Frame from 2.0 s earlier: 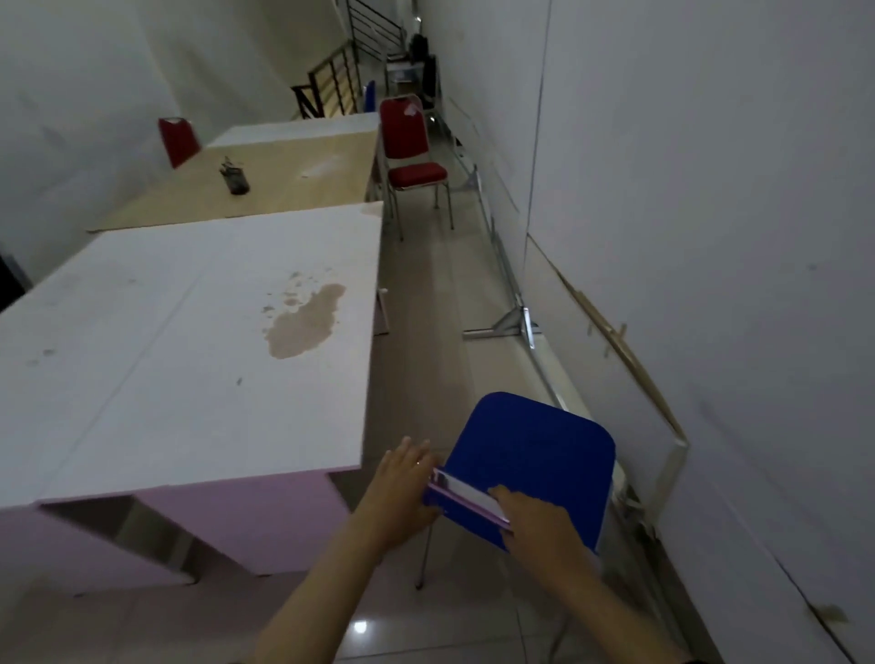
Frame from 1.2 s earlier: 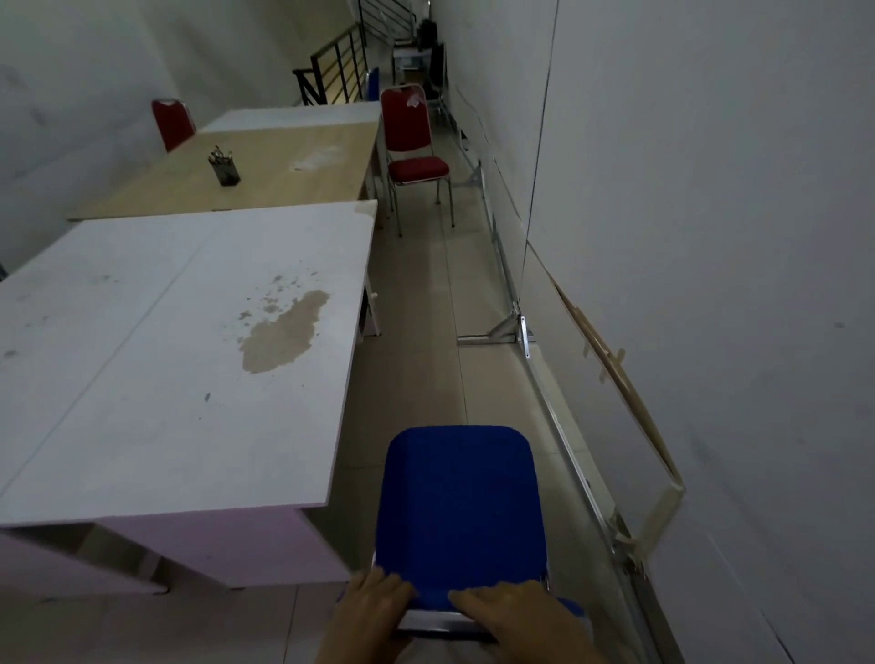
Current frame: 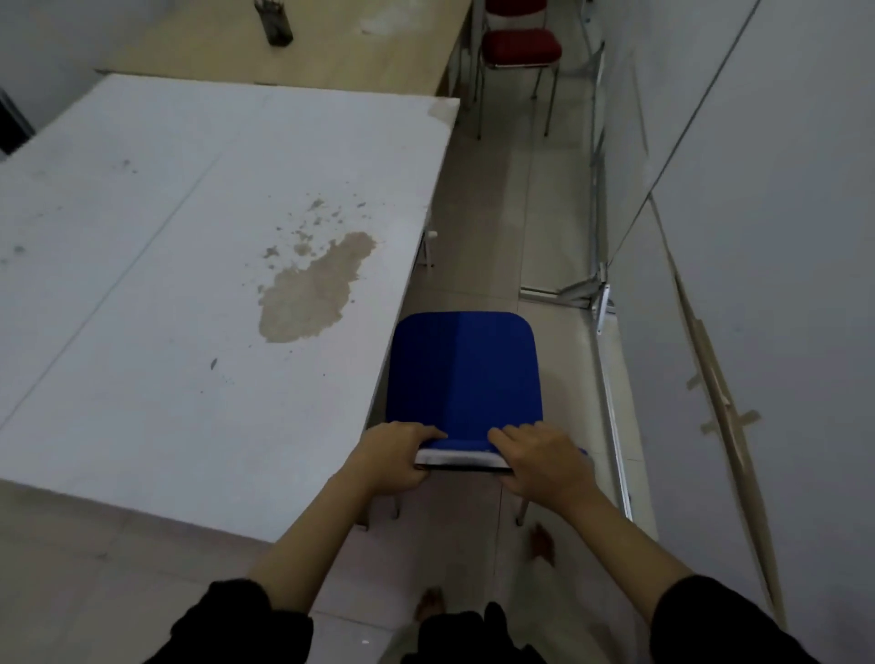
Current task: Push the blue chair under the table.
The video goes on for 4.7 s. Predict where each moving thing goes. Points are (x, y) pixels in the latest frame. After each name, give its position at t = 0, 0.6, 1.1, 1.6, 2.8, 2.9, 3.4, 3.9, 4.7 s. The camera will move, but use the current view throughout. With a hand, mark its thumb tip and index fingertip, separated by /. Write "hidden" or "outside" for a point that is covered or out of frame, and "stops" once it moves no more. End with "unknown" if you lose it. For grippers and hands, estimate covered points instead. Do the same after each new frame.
blue padded chair: (462, 394) (507, 395) (487, 325) (463, 265) (499, 249) (495, 250) (464, 246) (442, 214) (440, 220)
left hand: (435, 464)/(451, 432) (567, 463)/(545, 420) (544, 364)/(524, 336) (506, 295)/(486, 274) (549, 278)/(519, 275) (546, 274)/(517, 270) (507, 257)/(487, 252) (460, 223)/(443, 222) (447, 233)/(431, 234)
right hand: (493, 468)/(499, 441) (606, 431)/(597, 403) (560, 342)/(553, 316) (513, 267)/(505, 255) (552, 260)/(538, 250) (545, 258)/(534, 247) (489, 228)/(490, 219) (443, 197)/(443, 185) (450, 214)/(440, 200)

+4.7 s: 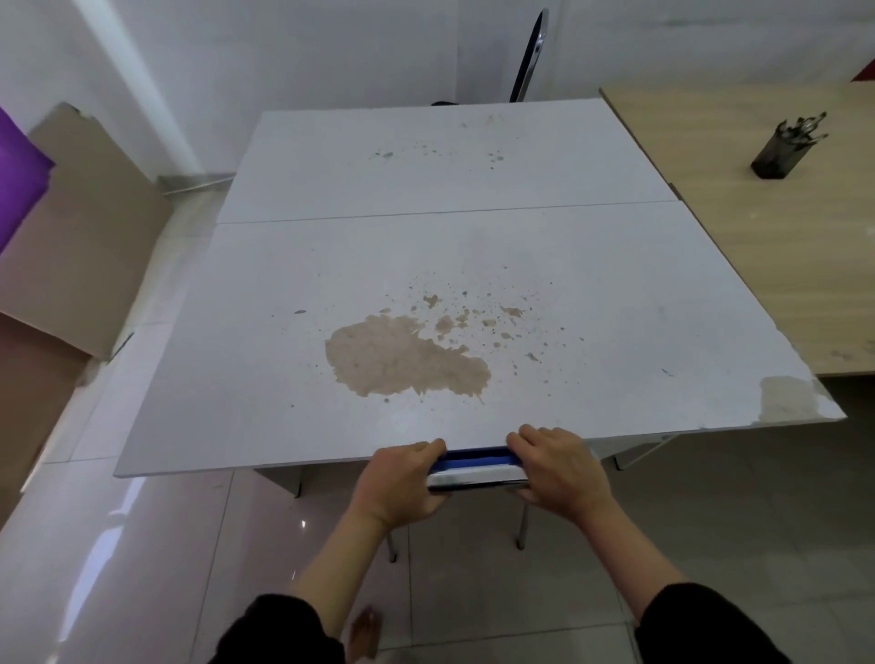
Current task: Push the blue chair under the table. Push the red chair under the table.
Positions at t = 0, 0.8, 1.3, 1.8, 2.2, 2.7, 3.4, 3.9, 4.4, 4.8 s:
blue padded chair: (479, 468) (506, 473) (514, 478) (555, 470) stops
left hand: (453, 486)/(445, 463) (484, 508)/(494, 457) (522, 461)/(526, 463) (829, 535)/(807, 508) outside outside outside outside outside outside
right hand: (500, 479)/(520, 457) (523, 477)/(535, 459) (540, 501)/(545, 446) outside outside outside outside outside outside outside

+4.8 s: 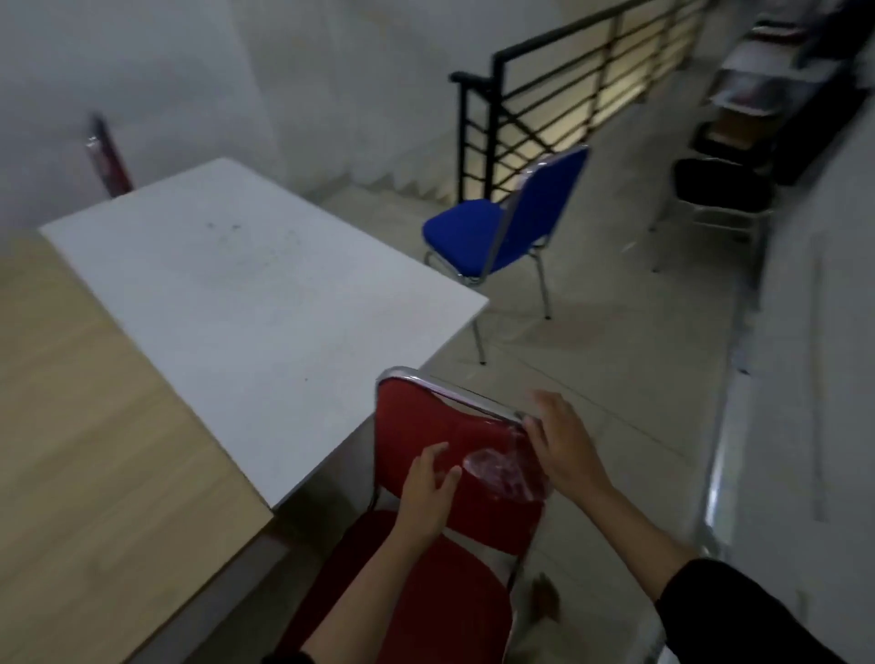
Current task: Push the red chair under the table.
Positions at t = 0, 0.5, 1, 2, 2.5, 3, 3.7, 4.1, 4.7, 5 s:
red padded chair: (444, 555) (456, 541) (418, 605) (416, 615) outside outside outside outside outside outside
left hand: (455, 467)/(448, 443) (459, 428)/(442, 418) (426, 469)/(422, 461) (470, 469)/(421, 470) (453, 523)/(423, 517) outside outside outside unknown
right hand: (527, 418)/(526, 400) (449, 384)/(449, 372) (413, 439)/(421, 434) (409, 430)/(360, 428) (405, 485)/(395, 490) outside outside outside outside unknown

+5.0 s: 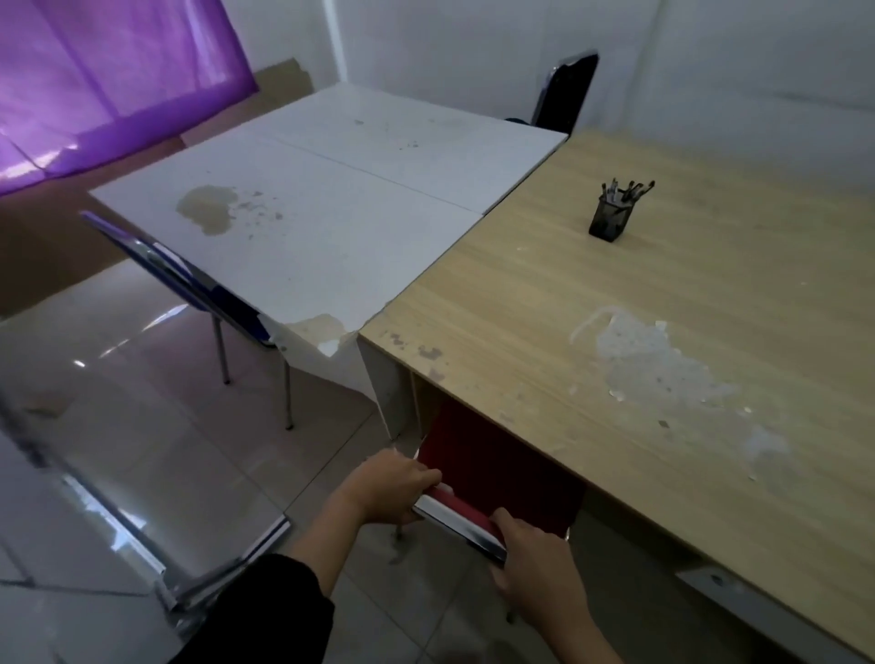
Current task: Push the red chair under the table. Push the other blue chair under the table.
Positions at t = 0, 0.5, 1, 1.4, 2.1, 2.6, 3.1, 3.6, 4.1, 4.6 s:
red padded chair: (485, 490) (466, 451) (428, 438) (447, 440) (469, 448) (490, 457) (492, 457) (519, 474) stops
left hand: (436, 501)/(432, 484) (440, 421)/(438, 405) (400, 393)/(409, 372) (402, 398)/(406, 377) (410, 393)/(416, 377) (423, 412)/(435, 390) (474, 401)/(453, 409) outside outside outside
right hand: (480, 555)/(486, 510) (480, 464)/(487, 441) (422, 458)/(433, 418) (426, 440)/(441, 412) (437, 421)/(459, 416) (457, 429)/(480, 423) (476, 458)/(504, 420) outside outside outside

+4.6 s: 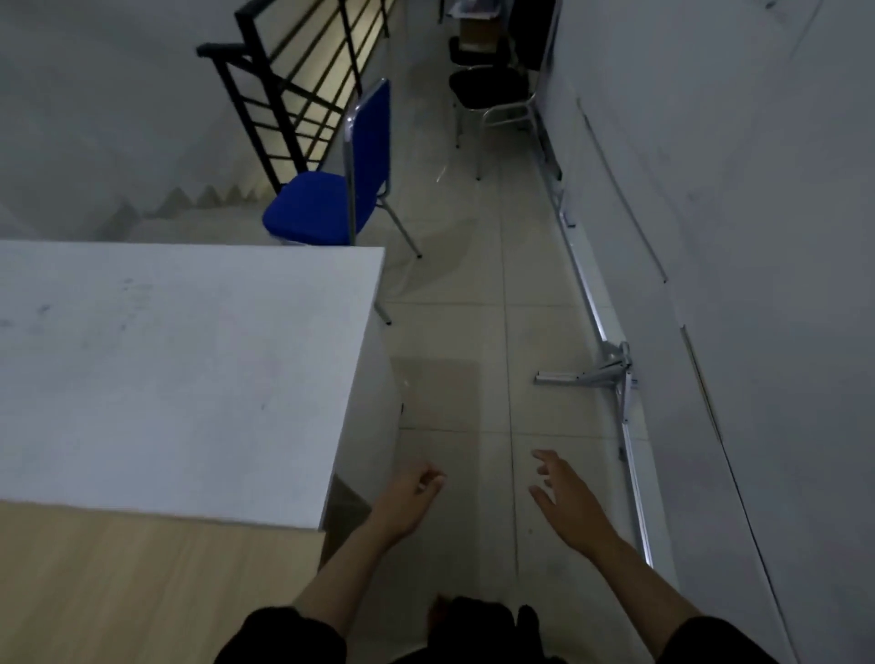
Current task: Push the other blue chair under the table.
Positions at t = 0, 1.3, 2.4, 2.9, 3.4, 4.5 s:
blue padded chair: (335, 192) (357, 125) (342, 142) (372, 158) (400, 163) (366, 165)
left hand: (442, 477)/(443, 479) (369, 85)/(371, 87) (370, 109)/(359, 116) (413, 109)/(402, 120) (445, 106)/(432, 118) (405, 102)/(398, 116)
right hand: (533, 484)/(534, 452) (498, 145)/(494, 137) (378, 90)/(376, 95) (410, 86)/(405, 91) (436, 88)/(429, 87) (389, 95)/(383, 92)

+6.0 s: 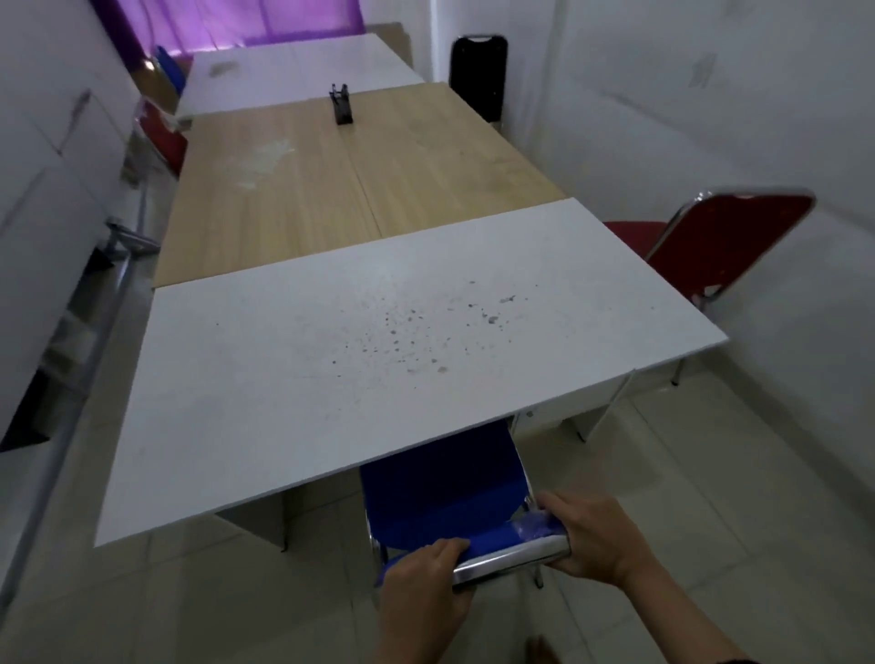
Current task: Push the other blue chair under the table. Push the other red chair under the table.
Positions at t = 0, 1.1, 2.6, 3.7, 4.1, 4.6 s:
blue padded chair: (454, 504) (477, 439) (504, 432) hidden hidden hidden
red padded chair: (704, 253) (704, 253) (704, 253) (704, 253) (713, 217) (691, 231)
left hand: (478, 613)/(475, 567) (469, 461)/(449, 443) (477, 389)/(484, 407) (736, 246)/(730, 243) (759, 187)/(732, 172) (738, 236)/(732, 212)
right hand: (532, 560)/(545, 523) (515, 442)/(513, 413) (572, 412)/(552, 390) (839, 277)/(832, 257) (806, 211)/(808, 180) (780, 214)/(766, 208)

